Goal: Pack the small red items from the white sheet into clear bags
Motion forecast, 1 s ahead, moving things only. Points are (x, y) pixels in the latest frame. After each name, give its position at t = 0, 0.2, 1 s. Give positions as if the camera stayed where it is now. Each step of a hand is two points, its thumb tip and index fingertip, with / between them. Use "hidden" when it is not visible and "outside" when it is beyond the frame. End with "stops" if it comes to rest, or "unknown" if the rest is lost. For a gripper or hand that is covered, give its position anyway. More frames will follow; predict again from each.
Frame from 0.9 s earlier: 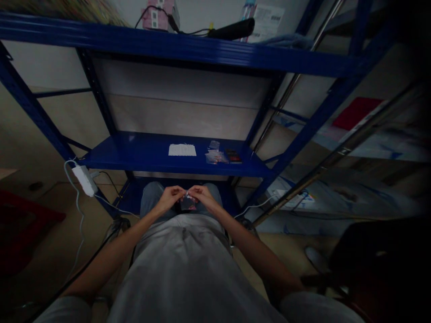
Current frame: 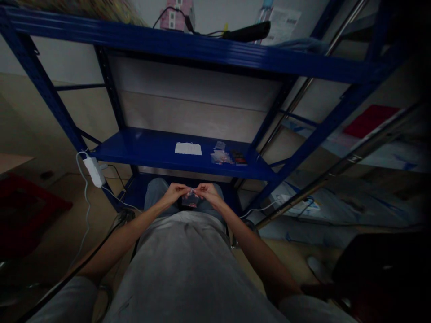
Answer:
small clear bag with red items: (191, 198) (189, 194) (194, 180)
left hand: (190, 189)/(191, 193) (190, 187)/(189, 192) (189, 178)/(191, 178)
right hand: (193, 190)/(195, 192) (193, 188)/(196, 191) (201, 172)/(201, 174)

